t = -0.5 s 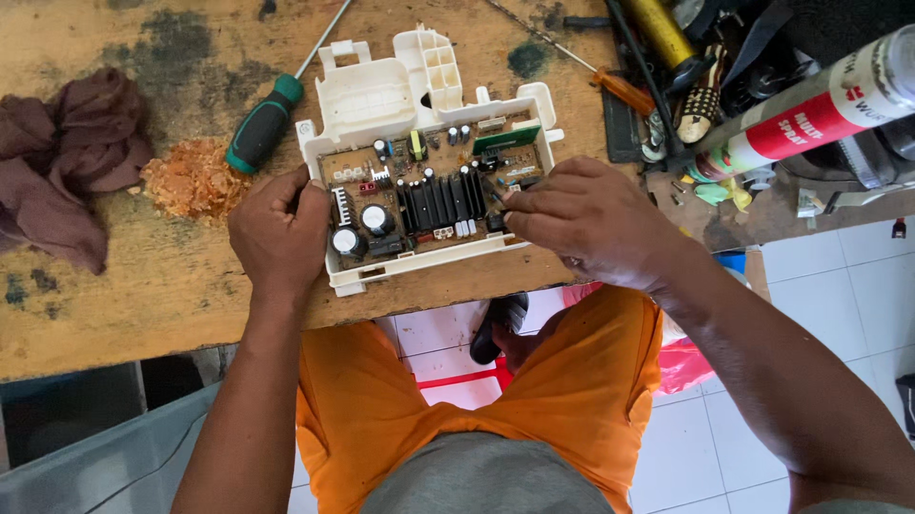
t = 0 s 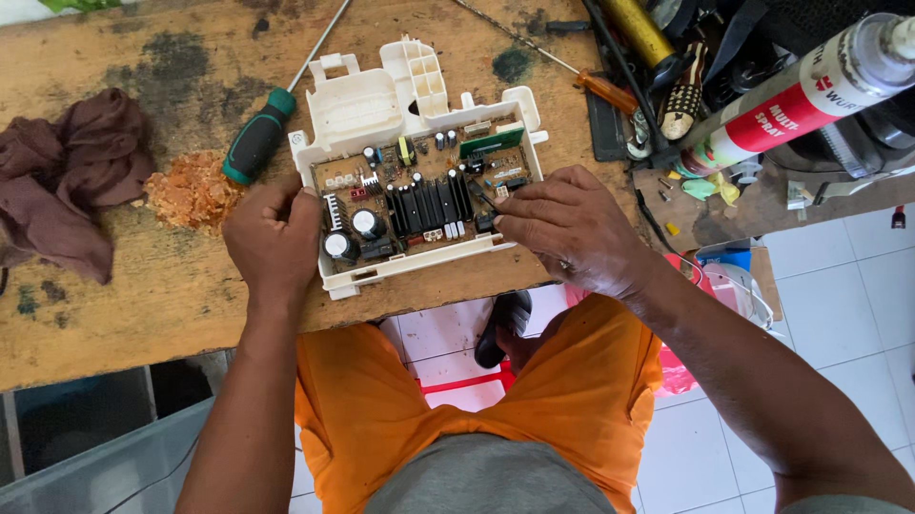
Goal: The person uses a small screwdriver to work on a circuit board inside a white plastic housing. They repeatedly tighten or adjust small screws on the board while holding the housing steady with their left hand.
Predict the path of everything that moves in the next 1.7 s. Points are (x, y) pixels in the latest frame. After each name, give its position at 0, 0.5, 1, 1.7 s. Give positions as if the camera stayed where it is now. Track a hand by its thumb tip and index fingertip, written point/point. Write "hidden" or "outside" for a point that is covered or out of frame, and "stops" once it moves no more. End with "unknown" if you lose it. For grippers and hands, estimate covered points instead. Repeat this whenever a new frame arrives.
small thin metal screwdriver: (488, 201) (490, 205) (493, 208) (542, 197)
left hand: (303, 194)/(307, 183) (451, 177)/(458, 175) (464, 157)/(465, 153) (302, 119)/(304, 136)
right hand: (520, 233)/(490, 226) (517, 240)/(490, 229) (503, 251)/(496, 235) (589, 226)/(559, 224)

